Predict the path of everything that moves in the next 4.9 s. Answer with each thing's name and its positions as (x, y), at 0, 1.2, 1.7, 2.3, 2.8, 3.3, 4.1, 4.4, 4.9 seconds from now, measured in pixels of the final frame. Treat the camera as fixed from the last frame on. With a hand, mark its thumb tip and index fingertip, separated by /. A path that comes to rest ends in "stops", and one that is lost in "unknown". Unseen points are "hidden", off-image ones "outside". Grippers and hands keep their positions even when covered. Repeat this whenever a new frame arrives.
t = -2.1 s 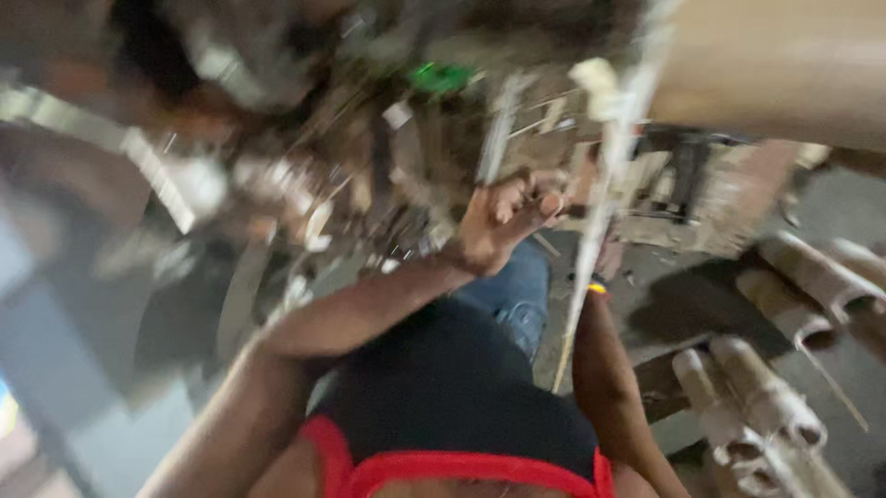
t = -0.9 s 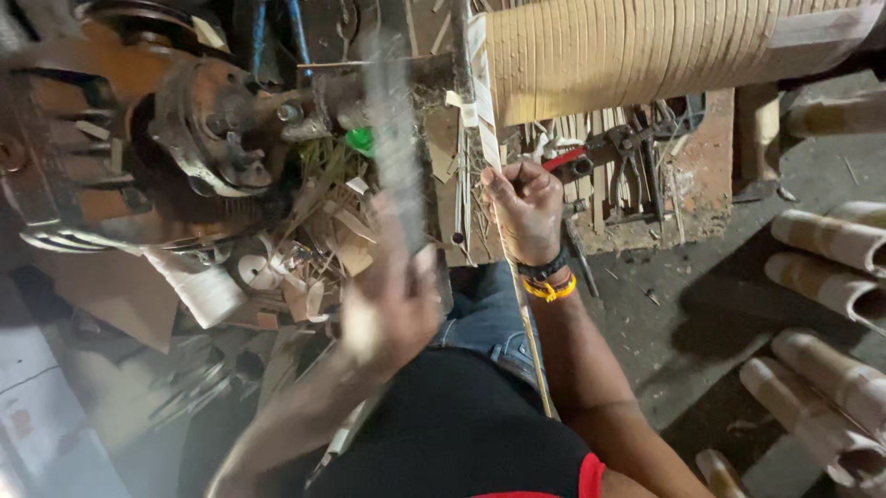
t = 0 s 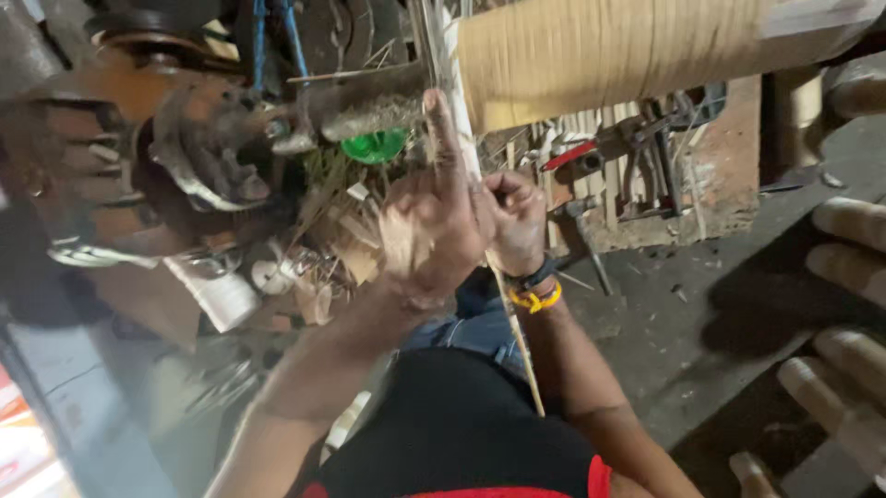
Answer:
flat slotted metal bar: (433, 76) (416, 19) (423, 59) (440, 73) (322, 140) (311, 249) (447, 199) (468, 182) (469, 186)
left hand: (475, 172)/(434, 106) (418, 25)/outside (471, 160)/(424, 102) (484, 180)/(442, 121) (365, 232)/(311, 198) (343, 295)/(303, 272) (448, 326)/(454, 271) (468, 289)/(487, 272) (516, 262)/(518, 253)
right hand: (478, 184)/(475, 192) (472, 190)/(473, 196) (485, 191)/(475, 187) (489, 191)/(478, 187) (479, 138)/(475, 135) (485, 115)/(485, 119) (449, 248)/(438, 238) (467, 235)/(493, 188) (457, 225)/(475, 193)

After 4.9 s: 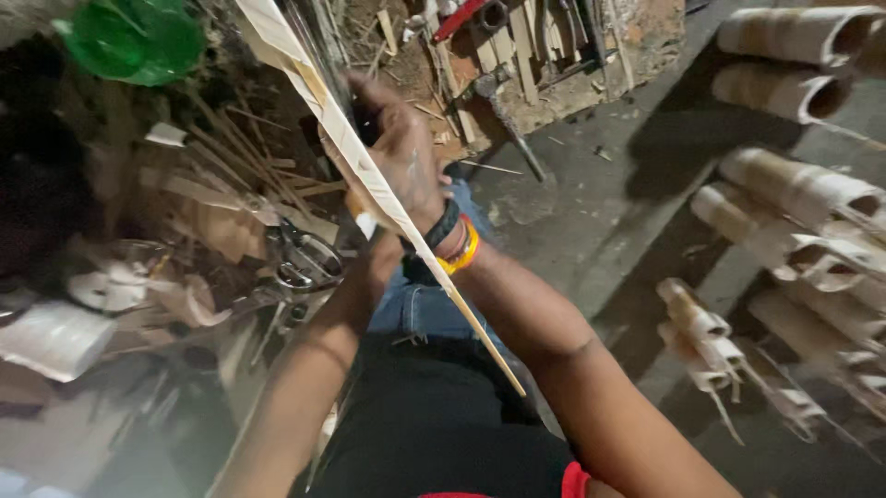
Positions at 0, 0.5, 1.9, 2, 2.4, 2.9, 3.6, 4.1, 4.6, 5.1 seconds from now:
flat slotted metal bar: (330, 69) (166, 73) (228, 62) (226, 53) (238, 47) (224, 47) (246, 51) (303, 89) (434, 54) outside
metal hammer: (500, 111) (482, 89) (258, 96) (349, 58) (367, 62) (322, 57) (260, 106) (250, 190) (201, 189) (182, 179)
left hand: (429, 165)/(429, 153) (508, 57)/(496, 66) (258, 128)/(272, 110) (310, 80)/(322, 67) (347, 125)/(340, 108) (314, 85)/(308, 68) (283, 98)/(291, 87) (263, 201)/(271, 213) (218, 197)/(213, 213) (213, 196)/(191, 200)
right hand: (324, 135)/(335, 75) (363, 101)/(359, 65) (369, 94)/(367, 40) (371, 83)/(377, 52) (391, 92)/(397, 85) (392, 82)/(396, 73) (420, 87)/(418, 68) (402, 119)/(419, 82) (444, 86)/(453, 67) (432, 65)/(415, 60)

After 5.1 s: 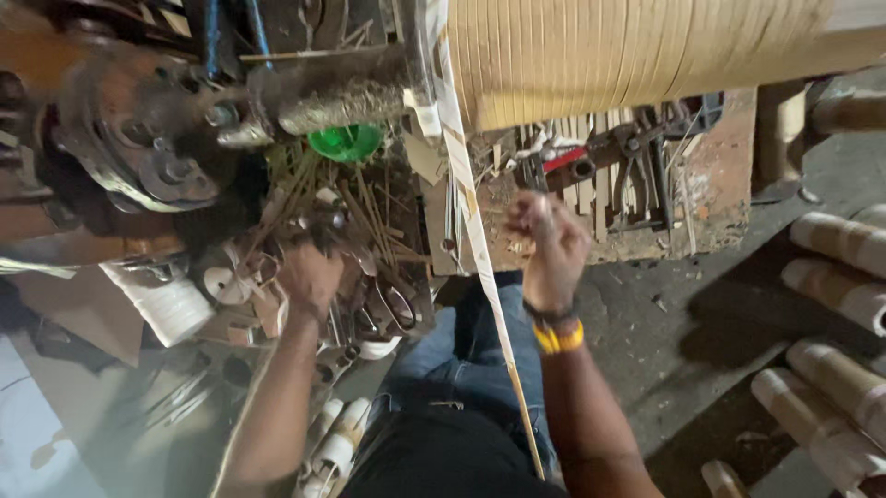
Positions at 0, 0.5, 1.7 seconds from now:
metal hammer: (321, 225) (325, 260) (325, 260)
left hand: (336, 243)/(319, 241) (434, 98)/(438, 91) (424, 88)/(418, 94)
right hand: (536, 206)/(525, 199) (464, 202)/(464, 207) (463, 190)/(474, 208)

